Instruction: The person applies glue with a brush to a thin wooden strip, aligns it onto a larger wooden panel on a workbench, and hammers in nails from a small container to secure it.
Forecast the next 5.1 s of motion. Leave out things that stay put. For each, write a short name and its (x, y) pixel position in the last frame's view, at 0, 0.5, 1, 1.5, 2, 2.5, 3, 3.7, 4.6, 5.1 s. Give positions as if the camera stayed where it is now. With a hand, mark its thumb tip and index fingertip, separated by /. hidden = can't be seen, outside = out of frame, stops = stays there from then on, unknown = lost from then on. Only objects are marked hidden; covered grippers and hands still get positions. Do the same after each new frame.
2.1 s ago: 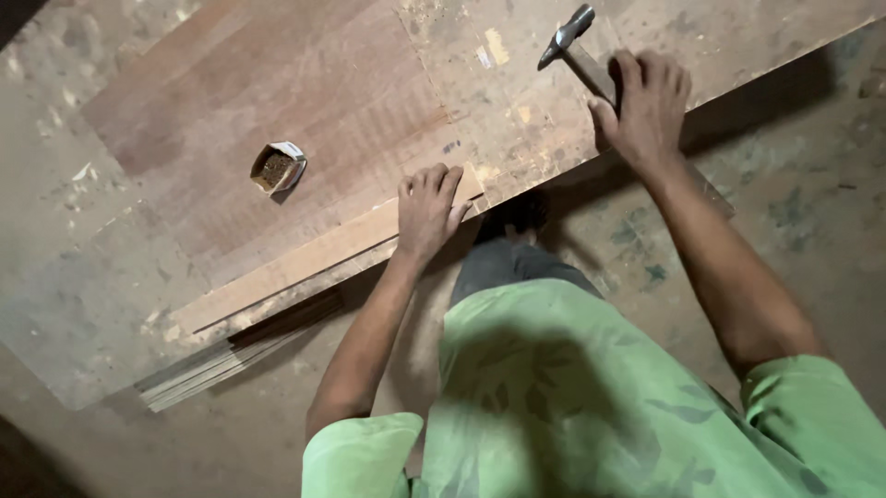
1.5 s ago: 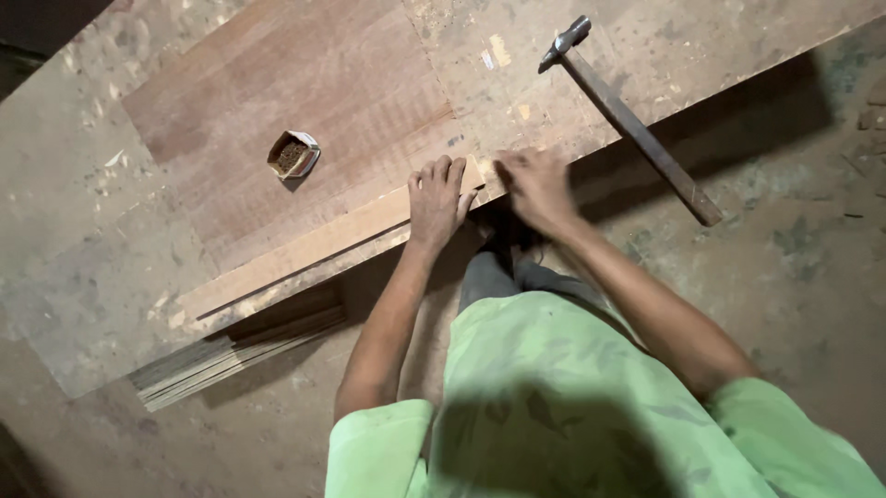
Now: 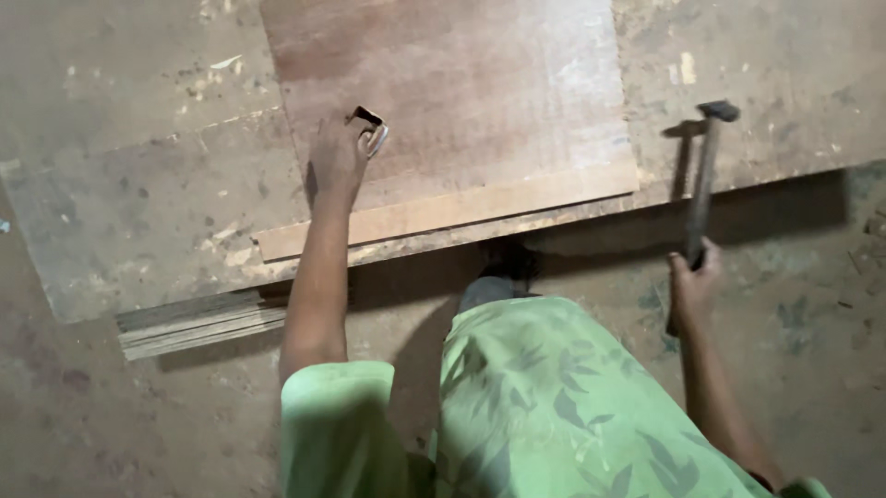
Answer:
hammer with wooden handle: (700, 196) (628, 237) (534, 227) (474, 228) (466, 230) (471, 218) (440, 216) (412, 221) (419, 220) (412, 209)
left hand: (366, 134)/(362, 123) (365, 102)/(357, 91) (333, 130)/(324, 133) (334, 167)/(341, 159) (330, 183)/(331, 171) (358, 188)/(356, 183) (358, 192)/(357, 186) (359, 192)/(356, 182) (356, 201)/(347, 176) (356, 202)/(347, 180)
right hand: (675, 257)/(695, 242) (614, 294)/(629, 275) (531, 276)/(537, 259) (477, 272)/(482, 254) (476, 275)/(486, 256) (473, 277)/(479, 259) (451, 259)/(449, 222) (433, 255)/(415, 224) (436, 261)/(426, 228) (432, 251)/(418, 223)

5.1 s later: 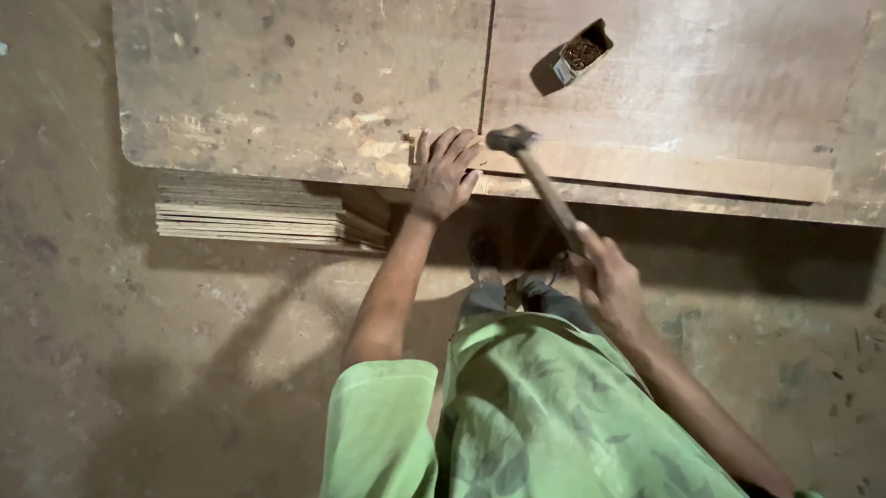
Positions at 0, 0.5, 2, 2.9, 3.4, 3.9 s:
hammer with wooden handle: (556, 208) (597, 224) (570, 220) (563, 128) (560, 103) (632, 199)
left hand: (476, 177)/(476, 151) (476, 176)/(476, 147) (478, 176)/(471, 136) (471, 181)/(466, 139) (465, 183)/(461, 143) (527, 141)/(536, 111)
right hand: (576, 261)/(583, 229) (584, 254)/(580, 234) (583, 250)/(584, 212) (569, 136)/(559, 107) (558, 112)/(543, 100) (646, 219)/(637, 187)

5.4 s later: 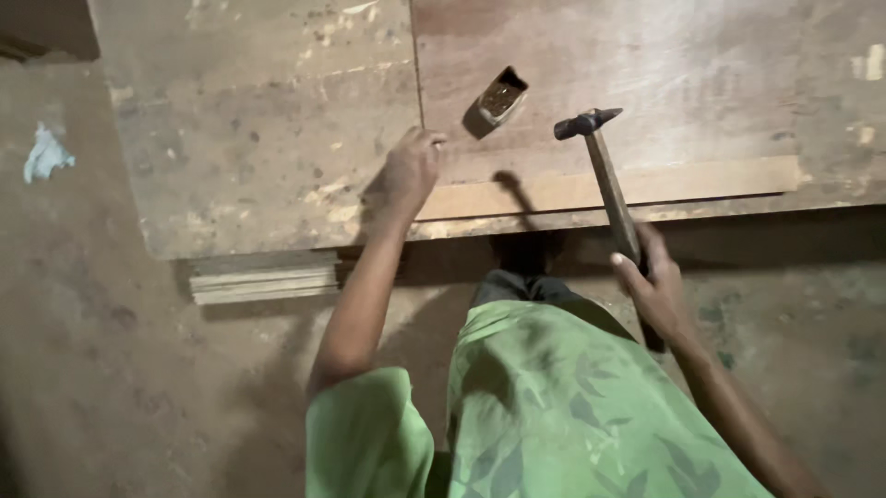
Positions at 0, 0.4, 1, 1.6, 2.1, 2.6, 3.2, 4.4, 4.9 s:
hammer with wooden handle: (619, 214) (599, 214) (518, 203) (511, 199) (508, 210) (511, 198) (576, 228) (695, 279) (756, 265)
left hand: (434, 142)/(439, 134) (444, 164)/(442, 156) (452, 168)/(452, 164) (440, 167)/(435, 154) (436, 176)/(436, 160) (440, 171)/(432, 160) (480, 118)/(480, 105) (494, 97)/(490, 90) (516, 147)/(521, 136)
right hand: (621, 258)/(640, 222) (607, 271)/(618, 247) (539, 240)/(537, 201) (533, 231)/(526, 194) (530, 234)/(519, 198) (534, 234)/(528, 203) (591, 282)/(588, 234) (684, 311)/(711, 286) (730, 287)/(772, 264)

